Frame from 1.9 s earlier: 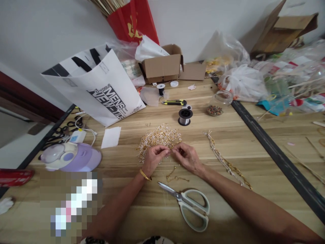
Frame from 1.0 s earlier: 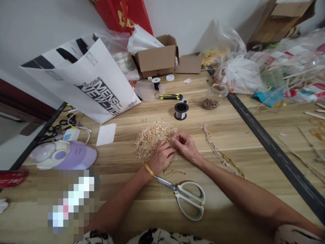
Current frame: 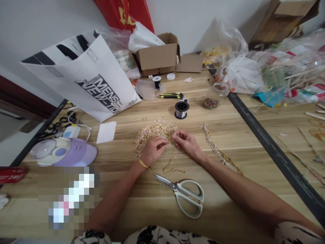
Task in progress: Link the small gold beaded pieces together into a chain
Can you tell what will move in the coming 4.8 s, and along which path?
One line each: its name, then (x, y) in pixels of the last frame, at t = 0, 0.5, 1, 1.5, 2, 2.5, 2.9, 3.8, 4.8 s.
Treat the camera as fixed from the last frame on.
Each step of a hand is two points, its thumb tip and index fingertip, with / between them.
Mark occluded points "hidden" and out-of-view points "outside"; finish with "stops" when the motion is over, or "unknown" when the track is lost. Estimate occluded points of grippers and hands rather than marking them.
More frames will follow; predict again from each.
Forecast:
short gold beaded chain piece: (172, 137) (167, 144) (170, 143) (169, 146) (171, 146) (170, 146) (171, 145) (174, 144) (175, 143)
left hand: (167, 144)/(169, 145) (168, 142)/(166, 150) (170, 141)/(169, 149) (169, 145)/(168, 153) (169, 147)/(170, 149) (168, 148)/(169, 149) (168, 147)/(170, 149) (167, 152)/(165, 154) (168, 152)/(170, 154)
right hand: (172, 136)/(174, 140) (167, 146)/(169, 147) (169, 144)/(172, 146) (169, 148)/(171, 148) (173, 148)/(174, 149) (174, 149)/(173, 149) (174, 148)/(173, 149) (176, 146)/(176, 147) (177, 144)/(176, 145)

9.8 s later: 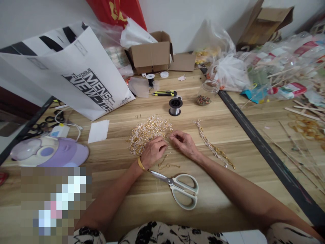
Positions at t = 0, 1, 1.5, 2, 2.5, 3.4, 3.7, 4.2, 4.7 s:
short gold beaded chain piece: (170, 138) (166, 140) (166, 140) (166, 141) (165, 142) (162, 140) (162, 141) (165, 145) (164, 144)
left hand: (166, 146)/(168, 149) (165, 142)/(165, 142) (165, 142)/(166, 143) (166, 143)/(167, 144) (164, 143)/(165, 145) (157, 137)/(161, 138) (163, 142)/(163, 140) (166, 146)/(165, 148) (164, 146)/(163, 147)
right hand: (171, 139)/(171, 140) (168, 143)/(166, 139) (168, 142)/(167, 142) (168, 143)/(168, 143) (167, 144)/(169, 144) (167, 145)/(168, 146) (167, 146)/(166, 149) (165, 148)/(165, 149) (163, 147)/(163, 147)

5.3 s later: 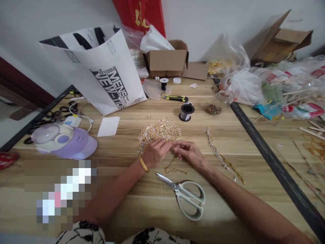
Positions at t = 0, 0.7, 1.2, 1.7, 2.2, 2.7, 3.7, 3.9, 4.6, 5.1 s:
right hand: (174, 149)/(170, 145) (176, 148)/(174, 143) (177, 147)/(175, 148) (176, 148)/(176, 151) (176, 148)/(176, 150) (176, 148)/(176, 150) (176, 148)/(176, 151) (176, 148)/(176, 150) (180, 143)/(177, 148) (176, 148)/(175, 148)

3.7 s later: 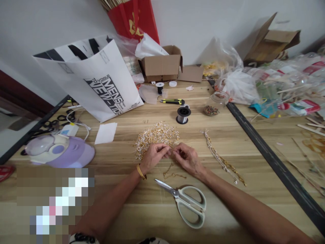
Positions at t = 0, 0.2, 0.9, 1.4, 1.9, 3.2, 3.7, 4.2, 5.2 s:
short gold beaded chain piece: (171, 148) (171, 148) (170, 147) (171, 148) (168, 146) (165, 153) (163, 152) (160, 149) (159, 147)
left hand: (171, 148)/(171, 154) (171, 149)/(171, 153) (171, 147)/(169, 152) (171, 148)/(169, 152) (170, 146)/(168, 150) (165, 155)/(164, 159) (162, 153)/(162, 157) (160, 149)/(160, 153) (159, 148)/(159, 151)
right hand: (174, 153)/(174, 155) (173, 152)/(174, 155) (177, 148)/(175, 152) (173, 153)/(173, 153) (177, 148)/(175, 149) (178, 163)/(177, 165) (181, 161)/(180, 164) (177, 149)/(176, 152) (172, 144)/(170, 144)

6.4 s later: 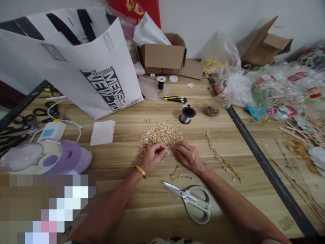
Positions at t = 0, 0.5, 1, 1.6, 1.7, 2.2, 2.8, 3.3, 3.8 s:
short gold beaded chain piece: (168, 149) (167, 151) (166, 149) (166, 149) (167, 149) (166, 149) (167, 149) (170, 152) (176, 156)
left hand: (168, 150)/(167, 153) (168, 151)/(167, 154) (167, 150)/(166, 152) (168, 152)/(167, 154) (167, 151)/(166, 153) (167, 151)/(166, 153) (167, 151)/(167, 153) (170, 153)/(168, 155) (175, 158)/(174, 159)
right hand: (177, 151)/(172, 149) (176, 152)/(170, 149) (191, 148)/(189, 148) (191, 158)/(190, 160) (191, 157)/(190, 160) (187, 160)/(186, 162) (173, 159)/(173, 160) (176, 155)/(176, 156) (177, 162)/(177, 159)

